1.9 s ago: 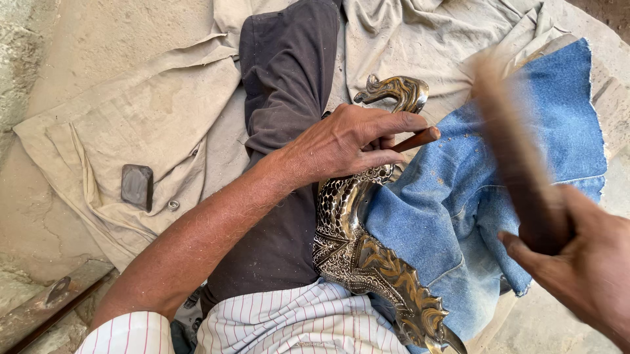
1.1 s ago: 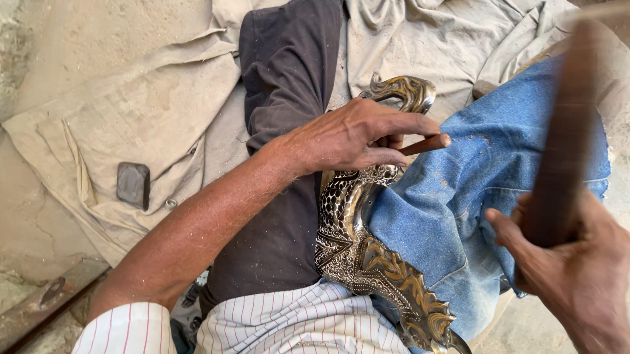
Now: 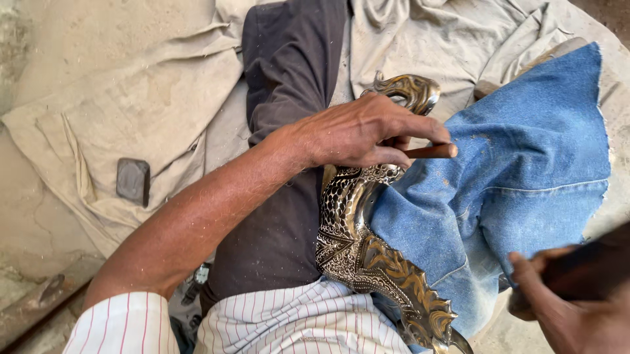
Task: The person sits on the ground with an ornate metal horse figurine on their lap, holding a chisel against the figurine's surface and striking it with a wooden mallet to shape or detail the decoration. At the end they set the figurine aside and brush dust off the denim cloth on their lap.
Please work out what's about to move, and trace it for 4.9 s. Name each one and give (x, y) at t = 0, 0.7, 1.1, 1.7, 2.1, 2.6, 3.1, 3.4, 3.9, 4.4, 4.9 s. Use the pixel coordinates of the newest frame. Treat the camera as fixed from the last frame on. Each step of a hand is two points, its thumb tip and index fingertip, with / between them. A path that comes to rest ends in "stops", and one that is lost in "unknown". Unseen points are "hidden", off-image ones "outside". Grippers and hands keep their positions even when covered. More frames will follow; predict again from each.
wooden mallet stick: (589, 272) (539, 219) (515, 212) (523, 220) (550, 302) (530, 210) (476, 219) (563, 255) (529, 141) (576, 223) (461, 144)
small brown chisel: (427, 152) (427, 154) (428, 155) (430, 154) (437, 135) (432, 139) (430, 138) (414, 124) (423, 137) (407, 129) (410, 146)
left hand: (408, 172)/(450, 139) (406, 171)/(450, 139) (406, 172)/(452, 142) (409, 174)/(454, 144) (419, 155)/(454, 124) (414, 156)/(442, 133) (407, 154)/(438, 132) (403, 150)/(430, 108) (399, 155)/(436, 123) (398, 155)/(415, 114) (401, 166)/(426, 136)
right hand: (517, 254)/(535, 266) (501, 276)/(530, 272) (497, 288)/(526, 278) (495, 286)/(527, 276) (466, 285)/(485, 267) (479, 274)/(503, 241) (461, 293)/(466, 262) (487, 250)/(512, 232) (482, 224)/(511, 208) (515, 215)/(532, 234) (527, 228)/(525, 207)

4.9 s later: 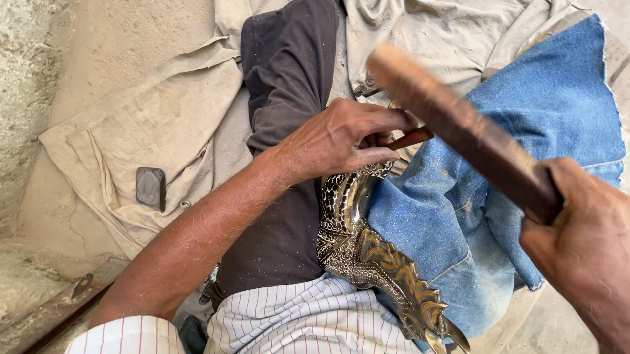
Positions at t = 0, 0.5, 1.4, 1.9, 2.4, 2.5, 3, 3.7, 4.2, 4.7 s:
wooden mallet stick: (468, 135) (575, 124) (612, 136) (473, 36) (441, 43) (472, 11) (428, 42) (433, 52) (421, 59) (524, 26)
small brown chisel: (408, 140) (344, 111) (359, 94) (363, 105) (361, 100) (363, 101) (365, 100) (367, 99) (369, 99) (369, 84)
left hand: (401, 161)/(423, 128) (355, 134)/(351, 92) (378, 109)/(360, 95) (380, 121)/(362, 103) (379, 121)/(364, 102) (379, 122)/(365, 99) (380, 120)/(367, 90) (379, 119)/(368, 85) (379, 119)/(369, 86) (378, 106)/(368, 66)
right hand: (545, 219)/(540, 196) (479, 215)/(511, 193) (540, 167)/(575, 131) (588, 67)/(564, 19) (559, 67)/(520, 33) (551, 70)/(515, 39) (535, 76)/(501, 43) (531, 86)/(494, 57) (529, 90)/(501, 59) (523, 94)/(533, 49)

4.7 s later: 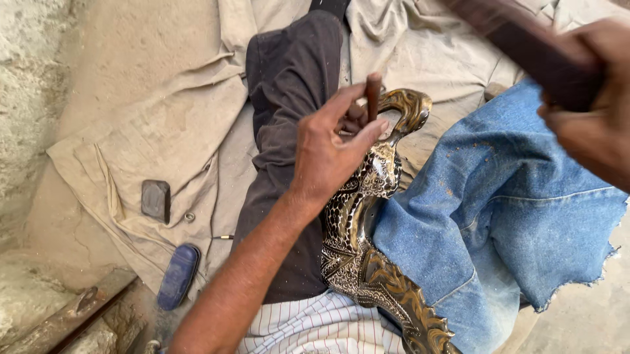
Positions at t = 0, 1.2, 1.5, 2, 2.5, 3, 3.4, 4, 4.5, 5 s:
wooden mallet stick: (527, 44) (474, 18) (501, 18) (466, 19) (436, 48) (434, 70) (421, 39) (456, 60) (579, 244) (525, 237)
small brown chisel: (372, 100) (363, 114) (366, 113) (370, 112) (371, 111) (373, 111) (371, 111) (373, 113) (439, 140) (441, 158)
left hand: (382, 123)/(371, 83) (379, 133)/(364, 107) (382, 133)/(367, 103) (382, 132)/(368, 100) (383, 133)/(371, 99) (384, 134)/(373, 98) (382, 134)/(370, 102) (384, 134)/(374, 112) (413, 165)/(444, 129) (413, 173)/(458, 151)
right hand: (526, 111)/(536, 67) (552, 72)/(521, 28) (557, 88)/(513, 53) (525, 66)/(481, 21) (539, 86)/(501, 52) (537, 90)/(501, 72) (525, 78)/(489, 36) (571, 93)/(542, 67) (535, 265)/(564, 227) (477, 306)/(500, 281)

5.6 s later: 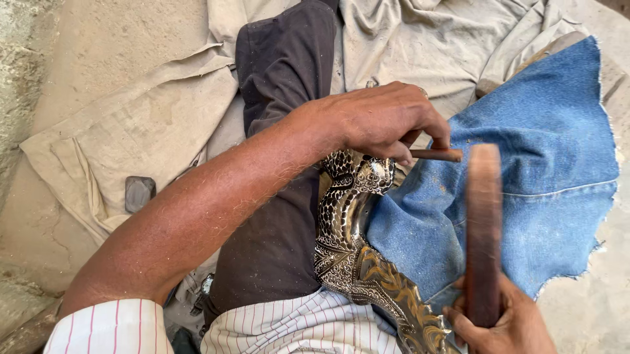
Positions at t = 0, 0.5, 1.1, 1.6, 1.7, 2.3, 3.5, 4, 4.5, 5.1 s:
wooden mallet stick: (483, 239) (612, 275) (589, 138) outside (566, 161) outside (545, 178) outside outside (622, 145)
small brown chisel: (433, 154) (389, 136) (395, 144) (400, 151) (401, 151) (400, 152) (398, 154) (399, 151) (400, 151) (412, 132)
left hand: (407, 167)/(449, 154) (386, 161)/(394, 120) (397, 171)/(398, 124) (399, 175)/(405, 133) (401, 175)/(409, 136) (399, 173)/(408, 136) (398, 171)/(407, 137) (399, 172)/(410, 139) (400, 171)/(413, 139) (409, 160)/(417, 111)
right hand: (448, 319)/(463, 289) (571, 276)/(600, 252) (620, 221)/outside outside outside outside outside outside (625, 246)/outside outside

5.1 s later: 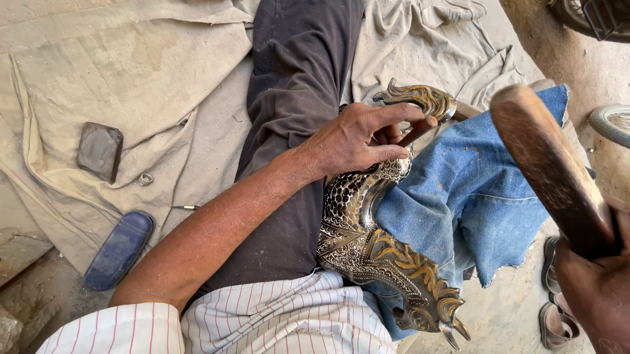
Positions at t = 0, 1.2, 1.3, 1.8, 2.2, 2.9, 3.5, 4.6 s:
wooden mallet stick: (554, 172) (520, 171) (540, 164) (546, 167) (560, 169) (529, 174) (524, 182) (612, 248)
small brown chisel: (415, 133) (413, 135) (416, 135) (418, 137) (421, 139) (420, 144) stops
left hand: (406, 157)/(424, 114) (404, 159)/(422, 116) (404, 160)/(424, 120) (407, 160)/(430, 123) (407, 162)/(434, 128) (408, 165)/(437, 135) (405, 168)/(433, 138) (408, 164)/(437, 133)
right hand: (558, 242)/(566, 219) (558, 234)/(568, 198) (558, 232)/(569, 199) (557, 233)/(568, 209) (561, 242)/(574, 221) (561, 234)/(570, 225) (555, 247)/(565, 237) (558, 241)/(577, 240)

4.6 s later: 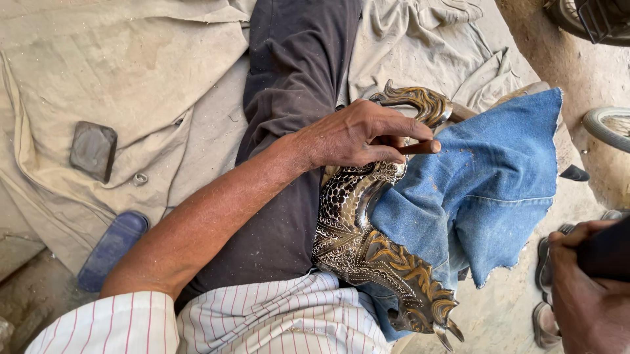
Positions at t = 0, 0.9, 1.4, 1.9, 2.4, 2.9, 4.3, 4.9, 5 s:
wooden mallet stick: (605, 251) (524, 196) (563, 252) (531, 171) (515, 175) (557, 180) (514, 195) (593, 247) (578, 266)
small brown chisel: (416, 148) (416, 148) (416, 125) (421, 136) (422, 140) (426, 143) (426, 148) stops
left hand: (405, 165)/(434, 135) (409, 165)/(433, 145) (407, 151)/(426, 108) (409, 159)/(436, 123) (406, 162)/(439, 130) (407, 164)/(445, 130) (408, 164)/(447, 137) (411, 164)/(450, 135) (408, 166)/(444, 142)
right hand: (552, 243)/(571, 242) (538, 263)/(555, 244) (530, 243)/(573, 211) (539, 238)/(551, 218) (534, 240)/(550, 222) (541, 229)/(560, 226) (536, 251)/(546, 241) (536, 241)/(556, 242) (542, 242)/(563, 244)

